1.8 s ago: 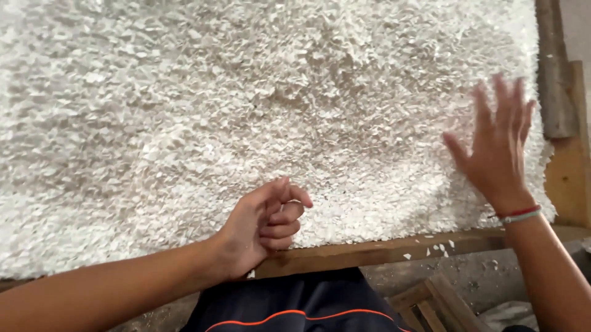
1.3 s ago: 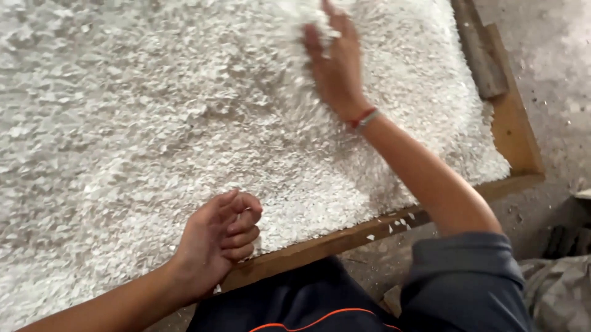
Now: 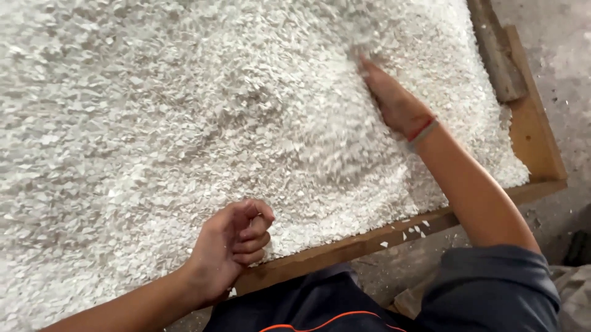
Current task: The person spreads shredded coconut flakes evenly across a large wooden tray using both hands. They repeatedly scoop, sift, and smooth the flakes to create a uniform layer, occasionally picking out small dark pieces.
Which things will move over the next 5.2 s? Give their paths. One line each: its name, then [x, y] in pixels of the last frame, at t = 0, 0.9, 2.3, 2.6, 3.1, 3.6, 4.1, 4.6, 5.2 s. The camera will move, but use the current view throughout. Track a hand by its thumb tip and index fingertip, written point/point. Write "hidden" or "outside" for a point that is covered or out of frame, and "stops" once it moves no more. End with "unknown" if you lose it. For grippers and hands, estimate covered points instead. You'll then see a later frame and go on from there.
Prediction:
left hand: [254, 205]/[267, 220] [250, 200]/[264, 215] [240, 197]/[254, 213] [242, 199]/[258, 217] [252, 201]/[265, 219] [251, 205]/[267, 223] [238, 198]/[254, 216] [240, 193]/[255, 211] [251, 199]/[265, 220]
right hand: [360, 57]/[338, 63] [441, 50]/[420, 46] [329, 63]/[322, 35] [388, 117]/[376, 93] [489, 134]/[501, 121] [439, 55]/[441, 37] [340, 98]/[325, 71] [473, 96]/[483, 83] [471, 28]/[453, 24]

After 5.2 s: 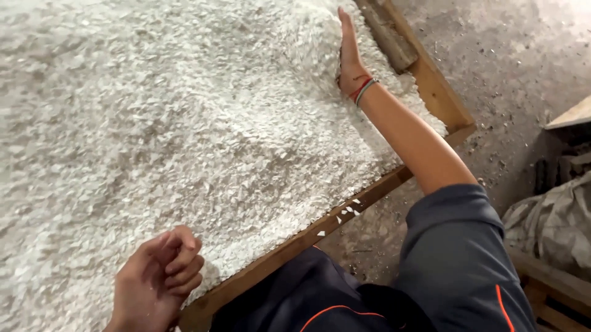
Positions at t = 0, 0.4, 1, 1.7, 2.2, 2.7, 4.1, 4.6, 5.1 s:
left hand: [170, 234]/[190, 251] [174, 235]/[191, 251] [169, 237]/[191, 252] [91, 241]/[103, 266] outside/[11, 270] outside outside/[5, 284] outside/[5, 290] outside/[2, 288]
right hand: [346, 15]/[338, 14] [211, 62]/[202, 45] [252, 99]/[240, 82] [266, 119]/[243, 117] [213, 121]/[197, 122] [261, 108]/[263, 100] [174, 119]/[200, 128] [175, 178]/[183, 145] [204, 190]/[198, 168]

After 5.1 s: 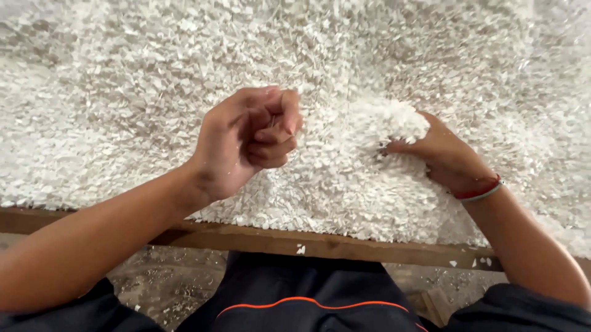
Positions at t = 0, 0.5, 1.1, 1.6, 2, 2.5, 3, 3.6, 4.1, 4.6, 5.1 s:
small dark speck: hidden hidden hidden hidden hidden hidden hidden [271, 88] [271, 88] [266, 91] [246, 118]
handful of white coconut flakes: [395, 122] [415, 126] [420, 126] [423, 125] hidden hidden hidden hidden hidden hidden hidden
left hand: [277, 95]/[282, 133] [269, 80]/[274, 118] [267, 83]/[274, 123] [268, 84]/[274, 123] [266, 85]/[272, 123] [192, 34]/[217, 76] [181, 34]/[209, 71] [188, 41]/[218, 79] [200, 43]/[223, 85] [210, 56]/[237, 94] [248, 91]/[294, 94]
right hand: [383, 147]/[379, 122] [417, 165]/[415, 124] [447, 98]/[399, 98] [471, 86]/[397, 90] [435, 140]/[431, 100] [273, 195]/[251, 162] [365, 62]/[366, 68] [341, 125]/[364, 73] [338, 82]/[349, 68] [312, 81]/[310, 75] [318, 105]/[323, 99]

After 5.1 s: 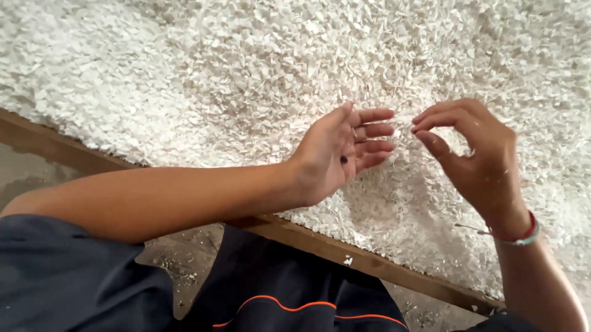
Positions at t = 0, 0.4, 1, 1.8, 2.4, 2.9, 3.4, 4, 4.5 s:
small dark speck: [376, 131] [358, 147] [358, 157] [362, 172] [358, 168] [364, 172] hidden hidden hidden
round dark piece: [344, 160] [349, 167] [348, 173] [349, 186] [345, 182] [343, 185] hidden hidden hidden
left hand: [349, 101]/[390, 115] [360, 111]/[402, 123] [362, 120]/[393, 135] [371, 139]/[400, 158] [364, 132]/[397, 146] [365, 137]/[397, 154] [360, 140]/[386, 159] outside/[263, 14] unknown
right hand: [415, 133]/[421, 129] [387, 157]/[385, 145] [374, 164]/[376, 149] [377, 166]/[381, 157] [358, 201]/[362, 178] [414, 172]/[418, 161] outside [347, 192]/[323, 171] [390, 45]/[392, 15]

